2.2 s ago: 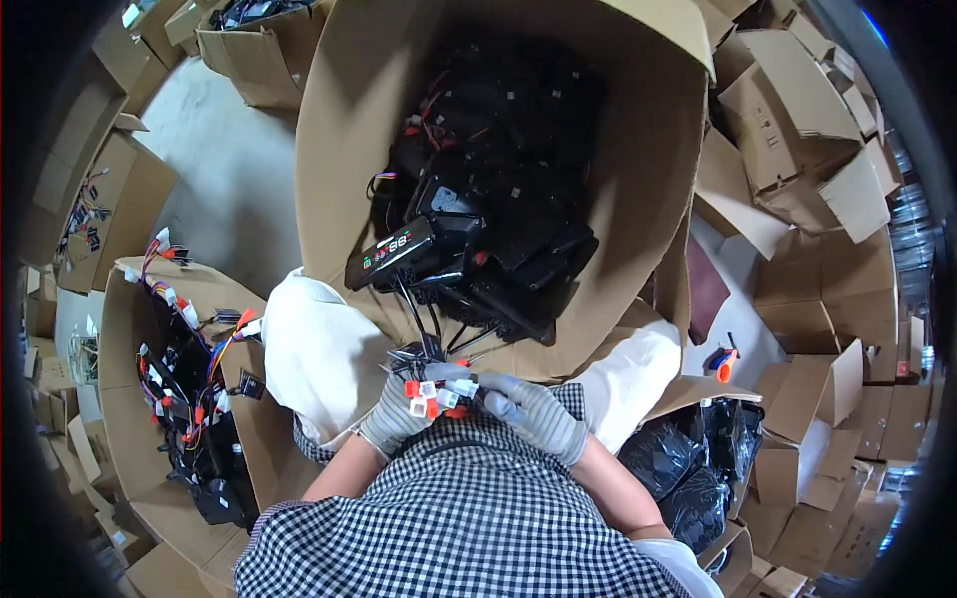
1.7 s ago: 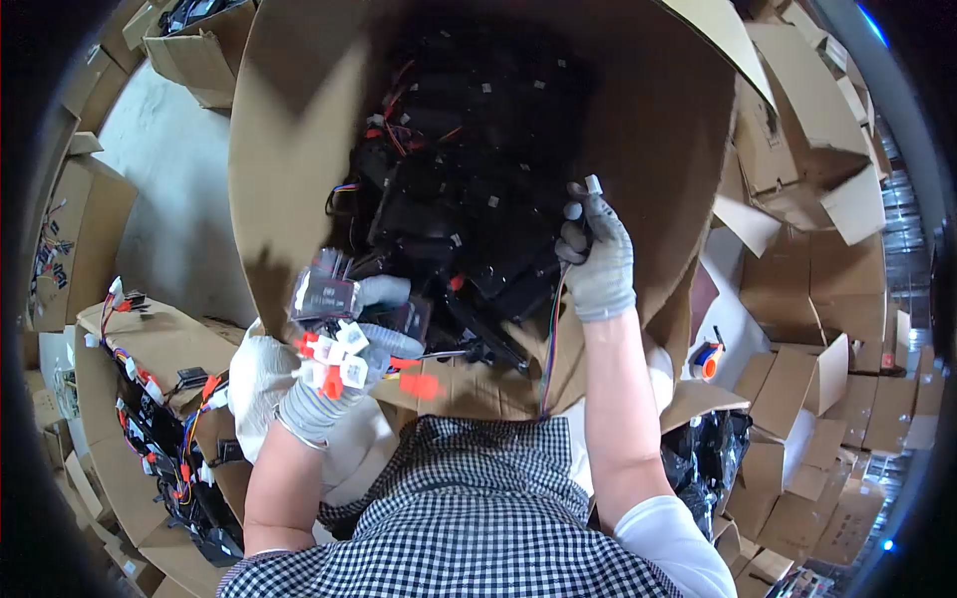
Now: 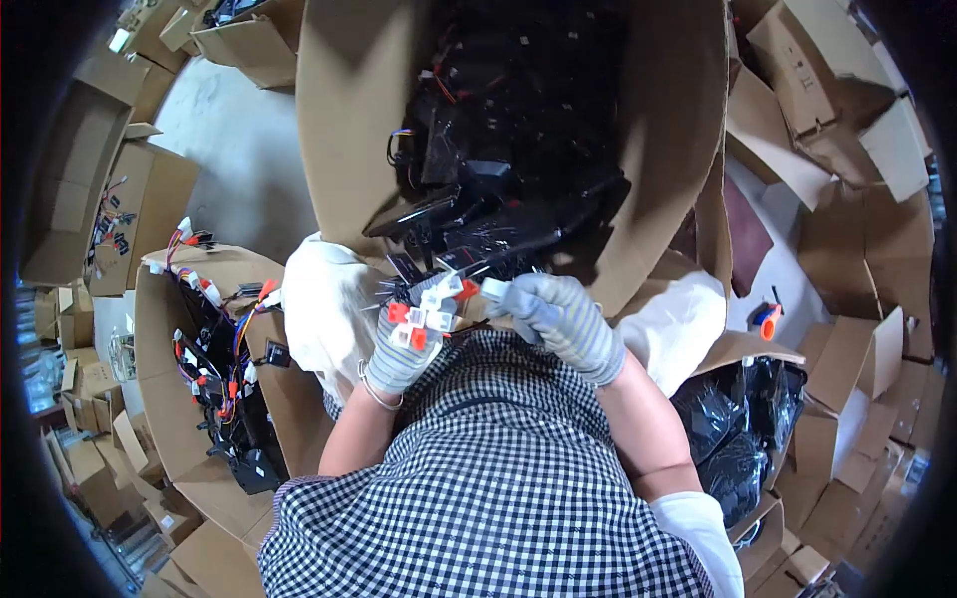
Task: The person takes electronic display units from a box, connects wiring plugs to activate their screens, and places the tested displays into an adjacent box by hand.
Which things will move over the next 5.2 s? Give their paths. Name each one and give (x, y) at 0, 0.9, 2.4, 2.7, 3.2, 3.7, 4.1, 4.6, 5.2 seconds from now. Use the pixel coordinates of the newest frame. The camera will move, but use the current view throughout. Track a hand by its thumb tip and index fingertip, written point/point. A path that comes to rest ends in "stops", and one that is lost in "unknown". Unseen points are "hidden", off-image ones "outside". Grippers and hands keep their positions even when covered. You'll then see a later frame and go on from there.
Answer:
bunch of black display units with wires: (464, 236) (456, 231) (210, 382) (208, 375) (205, 363) (202, 352) stops
test cable with white plug: (495, 290) (501, 347) (541, 342) (540, 288) (532, 290) (529, 287) (562, 340) (529, 339) (513, 350)
black display unit with wires: hidden hidden hidden hidden hidden (476, 147) (457, 236) (469, 263) (468, 258)
left hand: (438, 302)/(445, 281) (487, 360)/(490, 334) (253, 408)/(243, 397) (255, 263)/(244, 232) (405, 132)/(415, 132) (428, 183)/(443, 172) (392, 265)/(416, 233) (514, 344)/(510, 294) (489, 355)/(493, 315)
right hand: (514, 290)/(500, 313) (516, 337)/(511, 359) (549, 349)/(534, 353) (546, 314)/(545, 299) (540, 301)/(537, 293) (534, 301)/(535, 293) (580, 344)/(546, 352) (554, 342)/(534, 359) (536, 353)/(520, 378)

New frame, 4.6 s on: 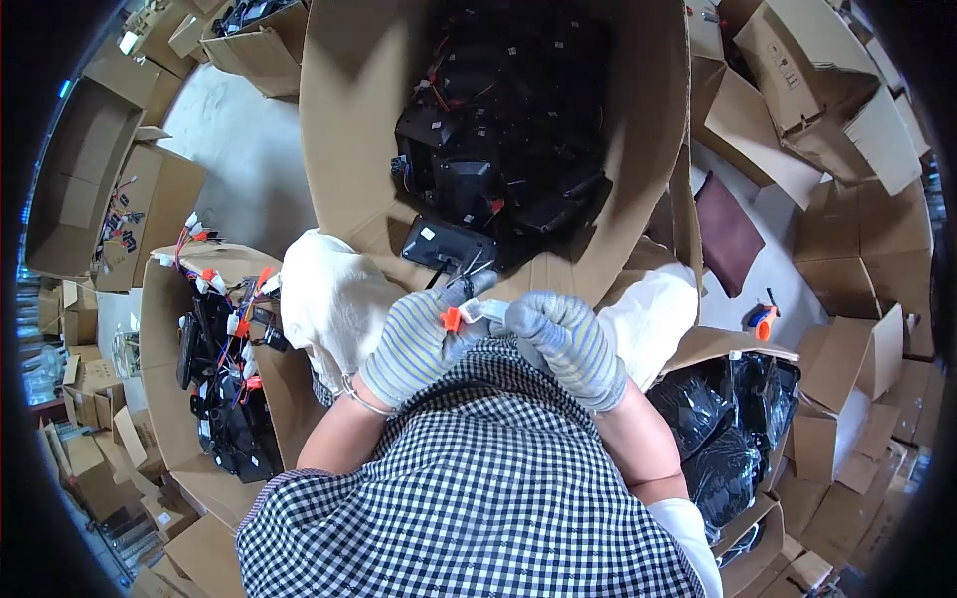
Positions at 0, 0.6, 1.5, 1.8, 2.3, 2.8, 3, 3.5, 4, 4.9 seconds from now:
test cable with white plug: (495, 311) (485, 325) (468, 379) (473, 335) (493, 325) (454, 270) (436, 245) (387, 175) (396, 214) (412, 280)
black display unit with wires: (446, 247) (449, 246) (444, 201) (454, 228) (476, 237) (475, 261) (472, 249) (459, 219) (420, 195) (430, 206)
black display unit with wires: hidden hidden hidden hidden hidden hidden (556, 230) (556, 230) (556, 230) (521, 238)
left hand: (486, 320)/(484, 276) (468, 336)/(472, 299) (447, 372)/(453, 349) (449, 343)/(453, 328) (474, 332)/(481, 301) (479, 344)/(478, 329) (477, 337)/(476, 314) (382, 184)/(400, 181) (381, 183)/(393, 176) (352, 187)/(380, 163)
right hand: (516, 311)/(502, 332) (505, 327)/(493, 354) (468, 231)/(464, 223) (532, 243)/(532, 226) (656, 100)/(671, 105) (663, 156)/(670, 157) (667, 134)/(686, 127) (510, 267)/(492, 271) (573, 139)/(576, 136) (425, 286)/(426, 282)

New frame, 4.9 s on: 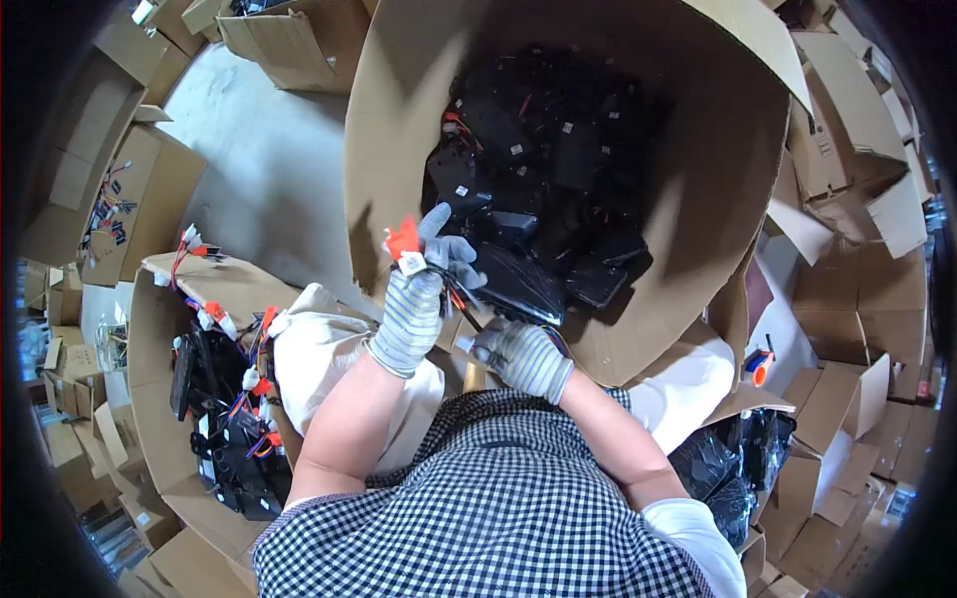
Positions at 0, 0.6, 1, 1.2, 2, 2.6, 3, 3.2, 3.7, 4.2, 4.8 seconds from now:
test cable with white plug: (465, 344) (534, 334) (534, 349) (539, 356) (530, 359) (602, 228) (625, 223) (636, 211) (475, 370) (555, 302) (534, 344)
black display unit with wires: (516, 284) (517, 282) (508, 268) (506, 265) (500, 263) (502, 258) (502, 258) (501, 260) hidden hidden (508, 259)
black display unit with wires: (558, 287) (534, 290) (539, 301) (540, 305) (536, 306) (534, 306) (536, 306) (539, 305) (527, 289) (515, 275) hidden
black display unit with wires: hidden hidden hidden hidden hidden hidden hidden hidden (558, 331) (554, 309) (547, 280)
left hand: (433, 256)/(447, 213) (513, 350)/(520, 315) (510, 354)/(526, 326) (500, 360)/(512, 337) (507, 384)/(513, 349) (488, 335)/(487, 301) (491, 337)/(497, 318) (496, 322)/(504, 297) (479, 294)/(498, 265) (509, 294)/(510, 280) (507, 352)/(525, 328)
right hand: (481, 353)/(478, 345) (550, 337)/(536, 352) (550, 348)/(530, 354) (551, 348)/(530, 364) (531, 353)/(521, 376) (600, 234)/(590, 238) (623, 214)/(624, 215) (665, 212)/(653, 210) (500, 376)/(498, 370) (568, 310)/(544, 330) (554, 342)/(531, 366)

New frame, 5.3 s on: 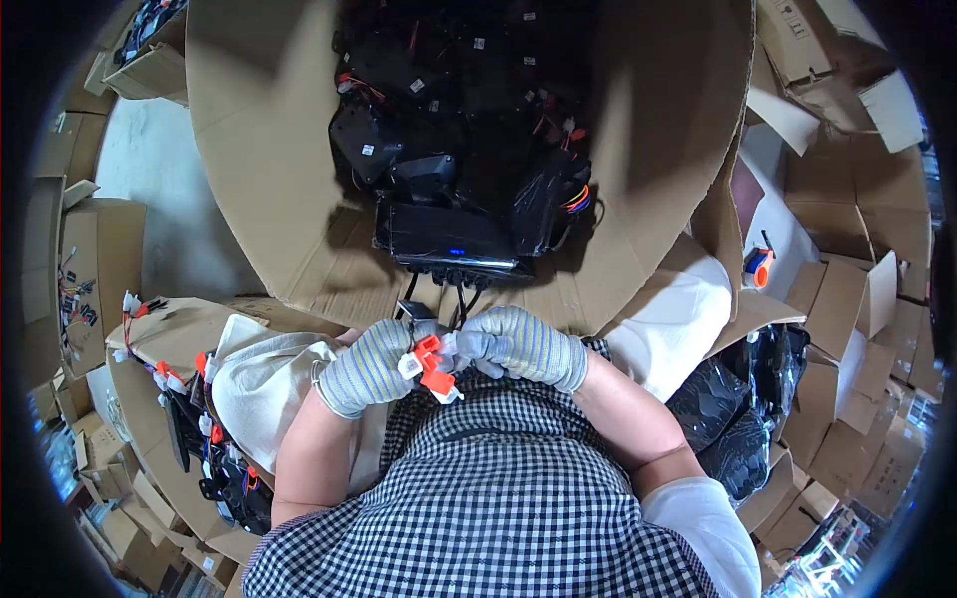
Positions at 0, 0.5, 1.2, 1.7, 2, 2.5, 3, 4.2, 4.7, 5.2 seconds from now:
test cable with white plug: (461, 344) (590, 177) (515, 224) (451, 288) (500, 170) (579, 305) (454, 309) (485, 431) (487, 387) (555, 127)
black display unit with wires: (398, 227) (399, 229) hidden hidden hidden hidden hidden (395, 255) (378, 247) hidden
black display unit with wires: (456, 239) (458, 238) (420, 243) (384, 247) (384, 279) (440, 267) (461, 239) (443, 253) (483, 269) (421, 252)
black display unit with wires: (538, 206) (538, 206) (456, 201) (513, 251) (466, 281) (489, 318) (533, 264) (506, 211) (408, 223) (342, 220)
left hand: (427, 358)/(443, 345) (430, 343)/(435, 320) (366, 280)/(386, 269) (259, 278)/(301, 213) (229, 289)/(266, 225) (358, 303)/(392, 273) (414, 317)/(418, 288) (451, 428)/(475, 405) (447, 397)/(455, 366) (223, 332)/(216, 312)
right hand: (461, 340)/(456, 360) (588, 190)/(577, 204) (484, 275)/(482, 268) (467, 306)/(473, 300) (480, 200)/(490, 200) (568, 346)/(533, 342) (482, 304)/(464, 352) (533, 239)/(533, 199) (504, 402)/(497, 400) (557, 124)/(559, 140)

